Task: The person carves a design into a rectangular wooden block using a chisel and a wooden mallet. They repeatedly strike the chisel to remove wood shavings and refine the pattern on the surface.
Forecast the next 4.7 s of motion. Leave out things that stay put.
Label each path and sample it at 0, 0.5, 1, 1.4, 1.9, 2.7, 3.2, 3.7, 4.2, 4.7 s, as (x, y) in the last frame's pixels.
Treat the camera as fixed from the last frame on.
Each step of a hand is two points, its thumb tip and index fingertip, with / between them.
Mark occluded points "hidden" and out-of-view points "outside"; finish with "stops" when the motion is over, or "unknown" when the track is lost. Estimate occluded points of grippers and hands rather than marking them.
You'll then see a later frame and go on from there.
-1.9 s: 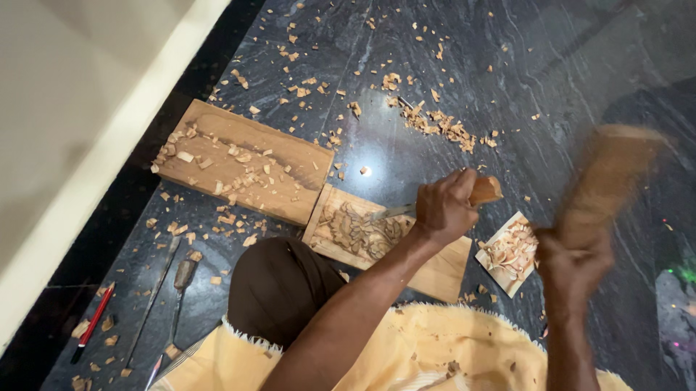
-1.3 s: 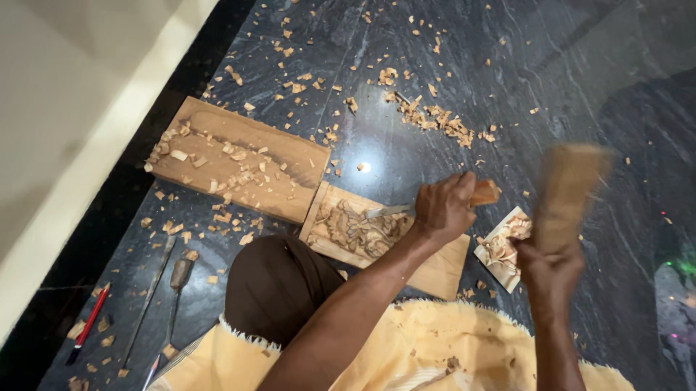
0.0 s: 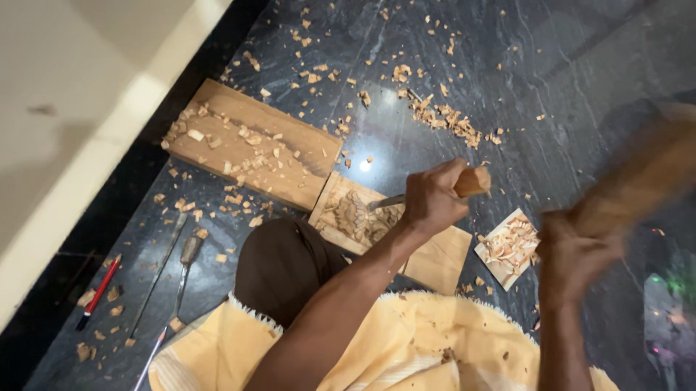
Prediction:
wooden-handled chisel: (431, 192) (430, 191) (446, 206) (439, 201) (435, 200) (433, 199) (427, 199) (414, 190) (447, 223) (440, 214)
wooden block mallet: (625, 185) (572, 226) (552, 278) (546, 276) (574, 207) (537, 217) (514, 193) (497, 186) (561, 288) (552, 283)
left hand: (461, 189)/(460, 176) (471, 188)/(464, 184) (476, 205)/(482, 189) (470, 202)/(473, 191) (466, 200)/(470, 186) (467, 201)/(469, 183) (463, 190)/(461, 179) (438, 181)/(437, 152) (490, 228)/(484, 218) (476, 217)/(475, 201)
right hand: (542, 210)/(575, 207) (518, 256)/(551, 241) (498, 300)/(513, 304) (494, 300)/(510, 302) (518, 241)/(544, 231) (501, 246)/(524, 234) (515, 218)/(541, 214) (512, 219)/(533, 193) (501, 308)/(519, 313) (495, 304)/(511, 308)

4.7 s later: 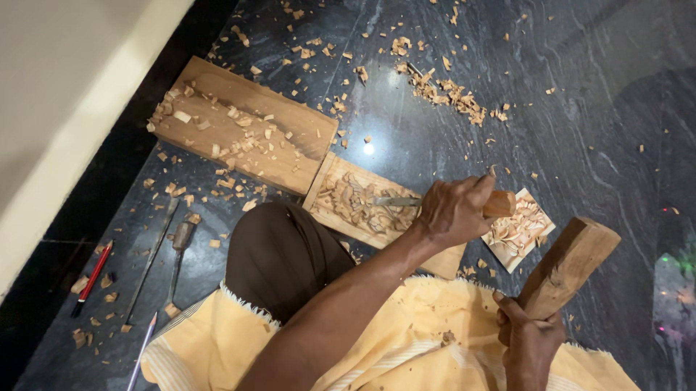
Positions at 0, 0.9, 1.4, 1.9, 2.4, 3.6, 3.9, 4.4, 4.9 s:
wooden-handled chisel: (446, 202) (443, 194) (441, 194) (443, 194) (439, 194) (421, 183) (460, 212) (448, 208) (444, 206)
wooden block mallet: (561, 275) (612, 277) (538, 218) (618, 236) (595, 217) (509, 189) (568, 260) (563, 263) (623, 268)
left hand: (484, 206)/(484, 189) (486, 196)/(483, 179) (480, 193)/(483, 178) (479, 199)/(486, 177) (475, 198)/(483, 175) (453, 173)/(458, 156) (502, 211)/(497, 201) (484, 211)/(487, 200) (478, 209)/(482, 197)
right hand: (500, 295)/(517, 299) (537, 279)/(565, 285) (520, 249)/(549, 248) (532, 247)/(541, 248) (519, 245)/(538, 239) (521, 216)/(547, 210) (510, 285)/(537, 280) (502, 289)/(524, 290) (530, 277)/(557, 278)

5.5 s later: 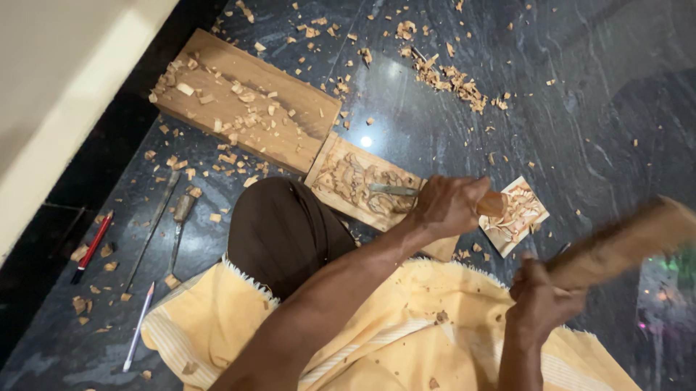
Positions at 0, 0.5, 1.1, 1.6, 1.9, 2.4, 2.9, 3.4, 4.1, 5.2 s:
wooden-handled chisel: (439, 197) (436, 188) (431, 183) (447, 207) (447, 203) (442, 211) (437, 213) (442, 209) (442, 212) (455, 207)
wooden block mallet: (612, 250) (533, 214) (542, 198) (580, 273) (578, 272) (587, 279) (614, 285) (540, 256) (606, 275) (588, 258)
left hand: (470, 200)/(477, 196) (472, 194)/(476, 188) (470, 180)/(470, 172) (492, 216)/(486, 204) (486, 207)/(486, 196) (481, 220)/(480, 212) (475, 235)/(475, 217) (482, 227)/(486, 208) (472, 228)/(487, 208) (505, 213)/(486, 209)
right hand: (523, 256)/(538, 264) (497, 250)/(529, 234) (508, 233)/(545, 219) (510, 290)/(532, 293) (509, 289)/(531, 292) (512, 291)/(533, 293) (529, 290)/(552, 297) (489, 278)/(517, 274) (509, 278)/(523, 279) (515, 276)/(555, 272)

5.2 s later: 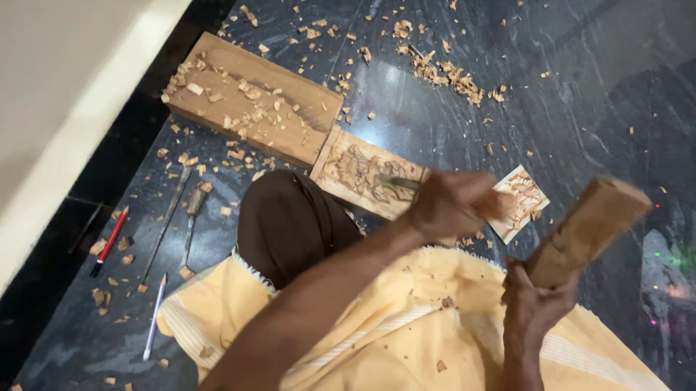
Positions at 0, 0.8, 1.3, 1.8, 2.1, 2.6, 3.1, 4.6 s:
wooden-handled chisel: (448, 193) (446, 180) (442, 176) (440, 178) (441, 177) (435, 167) (447, 170) (442, 157)
wooden block mallet: (580, 238) (597, 245) (590, 213) (578, 207) (540, 197) (524, 181) (594, 230) (591, 149)
left hand: (497, 196)/(478, 193) (483, 181)/(481, 172) (474, 177)/(477, 164) (468, 179)/(475, 170) (470, 176)/(476, 162) (469, 166)/(466, 152) (486, 172)/(484, 163) (475, 155)/(476, 140)
right hand: (511, 259)/(549, 253) (524, 259)/(551, 258) (520, 231)/(548, 248) (498, 225)/(526, 221) (503, 218)/(520, 219) (504, 215)/(533, 209) (520, 248)/(543, 252) (516, 188)/(544, 177)

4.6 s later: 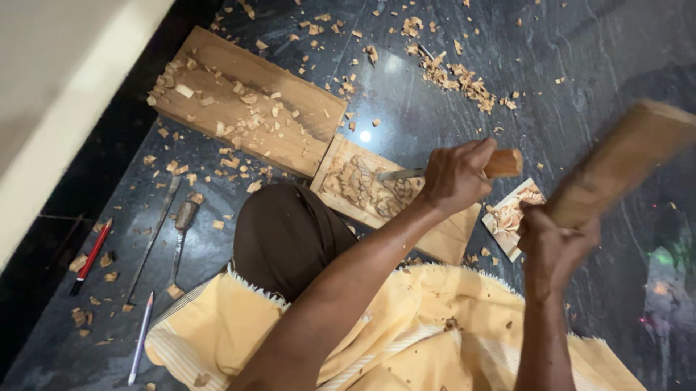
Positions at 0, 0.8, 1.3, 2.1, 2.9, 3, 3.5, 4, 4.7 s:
wooden-handled chisel: (450, 169) (445, 160) (448, 160) (461, 173) (450, 187) (450, 188) (448, 185) (434, 183) (445, 191)
wooden block mallet: (609, 171) (545, 159) (632, 188) (607, 174) (588, 219) (563, 210) (558, 199) (535, 197) (591, 253)
left hand: (485, 169)/(487, 154) (480, 154)/(481, 137) (485, 156)/(485, 144) (515, 176)/(502, 161) (499, 194)/(489, 178) (498, 193)/(494, 175) (496, 190)/(493, 174) (492, 178)/(471, 172) (489, 194)/(485, 184)
right hand: (526, 207)/(557, 196) (517, 198)/(545, 180) (557, 216)/(581, 213) (537, 215)/(575, 194) (533, 255)/(566, 245) (519, 248)/(551, 233) (528, 233)/(558, 225) (520, 234)/(555, 220) (516, 276)/(551, 269)

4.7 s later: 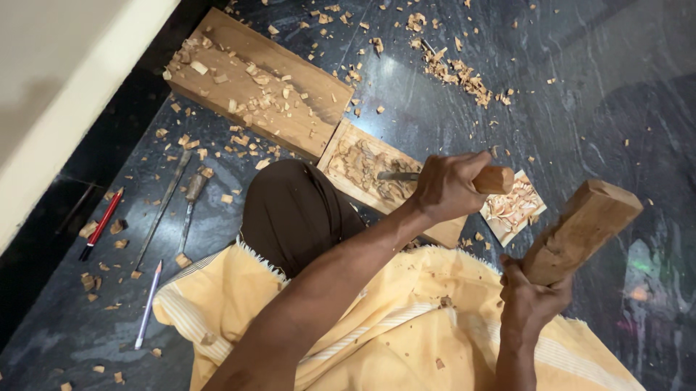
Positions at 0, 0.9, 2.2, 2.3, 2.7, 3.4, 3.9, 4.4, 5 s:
wooden-handled chisel: (446, 177) (445, 180) (433, 177) (439, 178) (441, 171) (441, 160) (438, 169) (375, 64) (345, 108)
wooden block mallet: (576, 238) (611, 245) (537, 202) (594, 206) (631, 254) (624, 223) (530, 198) (480, 231) (467, 237)
left hand: (487, 181)/(483, 172) (484, 181)/(487, 168) (474, 175)/(467, 165) (476, 179)/(472, 168) (474, 175)/(473, 163) (475, 158)/(474, 139) (476, 163)/(472, 152) (390, 50)/(373, 26) (356, 65)/(350, 64)
right hand: (507, 259)/(539, 253) (527, 249)/(555, 254) (521, 228)/(552, 211) (526, 234)/(567, 220) (559, 244)/(585, 248) (560, 208)/(608, 211) (499, 230)/(529, 225) (448, 261)/(458, 260) (439, 268)/(447, 269)

